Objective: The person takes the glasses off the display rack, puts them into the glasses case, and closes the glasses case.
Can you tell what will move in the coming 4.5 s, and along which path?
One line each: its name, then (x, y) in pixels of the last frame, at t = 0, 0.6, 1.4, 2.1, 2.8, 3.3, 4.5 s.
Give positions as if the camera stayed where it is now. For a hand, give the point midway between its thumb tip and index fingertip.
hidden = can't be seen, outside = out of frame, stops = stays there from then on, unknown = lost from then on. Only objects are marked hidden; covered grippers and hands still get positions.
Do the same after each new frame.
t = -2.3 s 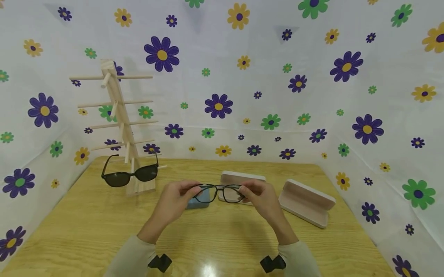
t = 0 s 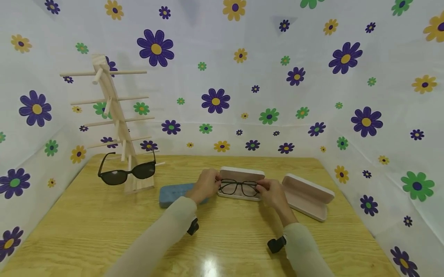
left hand: (223, 180) (224, 184) (220, 174) (225, 170) (227, 171) (227, 174) (227, 179)
right hand: (257, 183) (257, 184) (264, 179) (259, 171) (260, 175) (260, 178) (260, 183)

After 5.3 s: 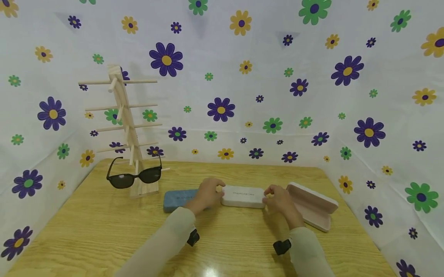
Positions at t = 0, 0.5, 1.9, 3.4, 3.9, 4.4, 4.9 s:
black sunglasses: (136, 177) (136, 177) (136, 177) (136, 178) (143, 178) (159, 184) (183, 188)
left hand: (226, 188) (216, 182) (161, 182) (118, 172) (123, 177) (140, 181) (163, 175)
right hand: (264, 195) (248, 181) (205, 171) (163, 172) (170, 170) (184, 172) (206, 169)

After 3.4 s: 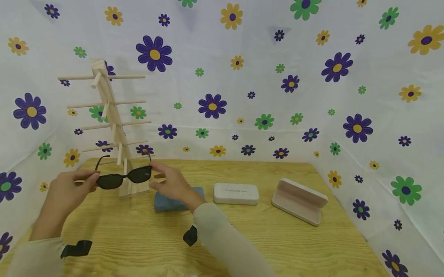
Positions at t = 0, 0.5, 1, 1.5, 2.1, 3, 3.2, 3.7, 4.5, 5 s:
black sunglasses: (125, 178) (132, 179) (149, 184) (174, 187) (204, 192) (211, 194) (211, 195) (212, 196) (216, 198) (235, 197)
left hand: (105, 172) (111, 178) (128, 182) (153, 175) (186, 180) (194, 179) (193, 179) (194, 183) (202, 190) (219, 186)
right hand: (153, 171) (160, 169) (175, 171) (198, 168) (224, 175) (228, 185) (228, 187) (227, 190) (234, 188) (254, 188)

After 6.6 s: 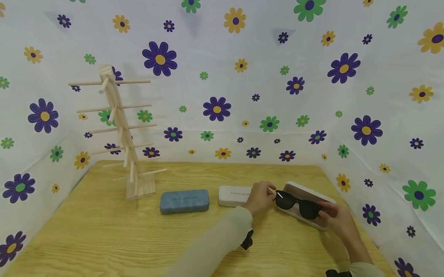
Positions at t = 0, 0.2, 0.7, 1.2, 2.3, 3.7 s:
black sunglasses: (298, 203) (300, 203) (304, 207) (303, 212) stops
left hand: (275, 192) (279, 192) (281, 202) (286, 188) (282, 201) (286, 204)

